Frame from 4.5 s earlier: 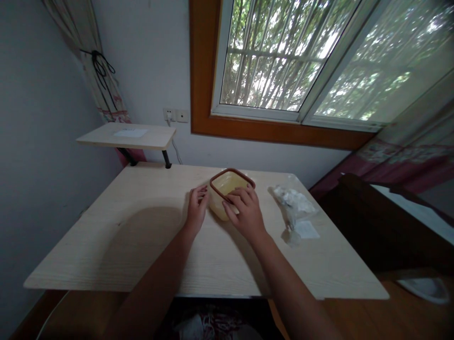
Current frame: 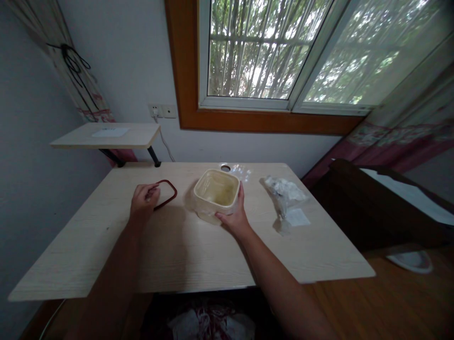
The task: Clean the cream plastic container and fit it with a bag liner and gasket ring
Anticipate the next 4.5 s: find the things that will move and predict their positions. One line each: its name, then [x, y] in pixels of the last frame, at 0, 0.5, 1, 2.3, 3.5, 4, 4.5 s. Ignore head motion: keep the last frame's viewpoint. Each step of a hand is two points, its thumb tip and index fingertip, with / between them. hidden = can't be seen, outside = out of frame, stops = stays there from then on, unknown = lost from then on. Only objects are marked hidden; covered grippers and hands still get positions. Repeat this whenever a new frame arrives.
cream plastic container: hidden [215, 194] [214, 193] [216, 193] [216, 197] [220, 191] [224, 185]
clear empty plastic bag: [214, 196] [214, 196] [209, 190] [215, 180] [191, 174] [166, 188] [160, 200]
left hand: [159, 190]/[158, 186] [199, 201]/[195, 195] [186, 187]/[182, 188] [198, 185]/[201, 178] [156, 137]/[155, 145] [131, 156]/[129, 161] [129, 174]/[127, 178]

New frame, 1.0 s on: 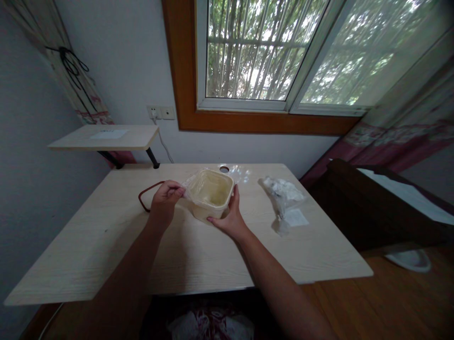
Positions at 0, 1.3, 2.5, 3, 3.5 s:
cream plastic container: [212, 195] [214, 194] [214, 198] [218, 192] [222, 186]
clear empty plastic bag: [206, 192] [209, 182] [186, 176] [161, 191] [156, 202]
left hand: [183, 189]/[180, 189] [196, 187]/[198, 179] [153, 139]/[152, 147] [128, 158]/[126, 163] [126, 176]/[124, 180]

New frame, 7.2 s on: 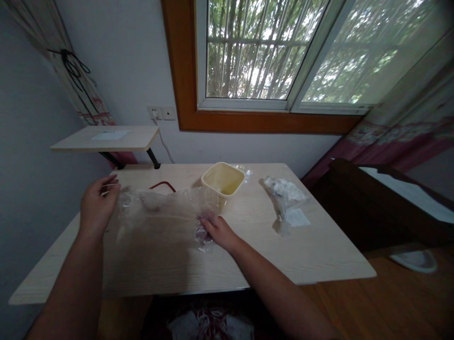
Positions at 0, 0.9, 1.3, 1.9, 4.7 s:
clear empty plastic bag: [167, 219] [175, 223] [174, 221] [176, 218] [149, 233]
left hand: [120, 185]/[118, 177] [164, 213]/[163, 199] [145, 204]/[136, 190] [142, 221]/[138, 223] [107, 194]/[108, 184]
right hand: [201, 220]/[198, 222] [204, 224]/[210, 235] [204, 221]/[201, 226] [207, 225]/[198, 221] [203, 224]/[202, 209]

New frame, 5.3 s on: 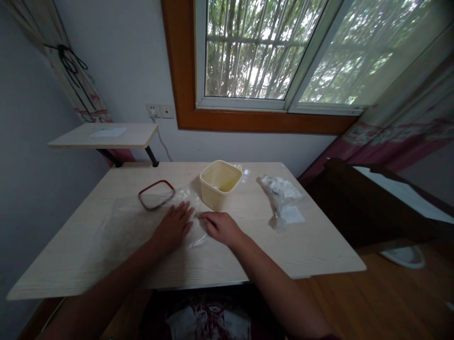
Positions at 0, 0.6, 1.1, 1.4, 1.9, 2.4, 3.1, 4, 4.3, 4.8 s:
clear empty plastic bag: [145, 231] [145, 231] [145, 231] [145, 231] [145, 231] [145, 231] [145, 231] [143, 231] [137, 232] [130, 234]
small flat white packet: [292, 214] [292, 216] [295, 221] [313, 218] [217, 218] [186, 222] [170, 216] [151, 219] [142, 221] [132, 225]
left hand: [191, 224]/[194, 210] [190, 224]/[194, 211] [191, 224]/[194, 210] [190, 224]/[193, 210] [181, 217]/[185, 214] [185, 224]/[188, 215] [167, 213]/[171, 205] [138, 212]/[137, 205] unknown
right hand: [205, 222]/[197, 218] [291, 214]/[292, 212] [303, 223]/[304, 226] [322, 220]/[325, 223] [229, 218]/[228, 218] [196, 224]/[196, 222] [193, 231]/[191, 229] [191, 234]/[188, 228] stops

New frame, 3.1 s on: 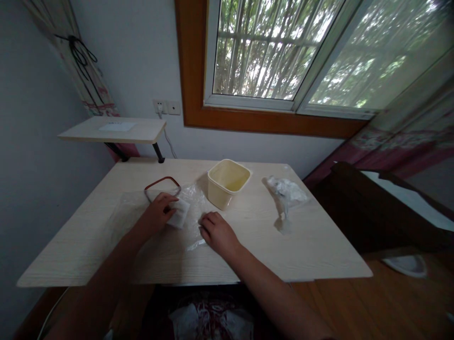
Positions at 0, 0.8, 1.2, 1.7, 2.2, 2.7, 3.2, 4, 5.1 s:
red-brown gasket ring: [162, 191] [162, 191] [162, 191] [162, 191] [162, 191] [162, 191] [162, 191] [191, 194] [191, 205]
clear empty plastic bag: [152, 225] [151, 226] [145, 227] [137, 228] [134, 225] [136, 204] [120, 201] [124, 207] [124, 207]
small flat white packet: [177, 212] [158, 215] [149, 217] [138, 219] [141, 218] [135, 206] [131, 202] [136, 200] [136, 200]
left hand: [175, 209]/[179, 201] [145, 207]/[145, 200] unknown

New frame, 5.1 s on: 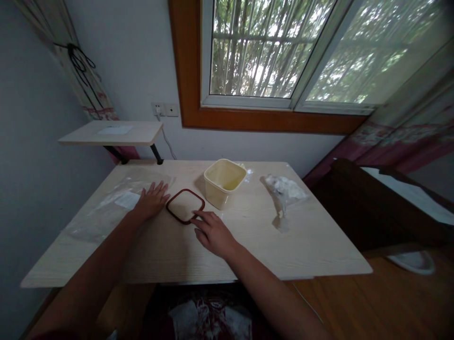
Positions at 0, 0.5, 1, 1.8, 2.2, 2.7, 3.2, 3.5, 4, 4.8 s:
tied plastic bag of white pieces: [284, 195] [284, 195] [281, 195] [222, 246] [211, 239] [214, 235] [203, 227] [204, 227] stops
left hand: [168, 195]/[168, 185] [169, 194]/[169, 189] [169, 197]/[169, 193] [208, 215]/[212, 209] [206, 207]/[207, 201] [205, 206]/[206, 203] [203, 201]/[201, 200] [206, 204]/[202, 202] [206, 207]/[205, 201] [205, 205]/[202, 204]
right hand: [198, 231]/[190, 221] [250, 225]/[239, 218] [285, 207]/[279, 202] [221, 217]/[219, 222] [210, 214]/[208, 218] [209, 213]/[208, 216] [208, 204]/[204, 198] [207, 205]/[203, 203] [211, 203]/[210, 202] [207, 207]/[207, 202]

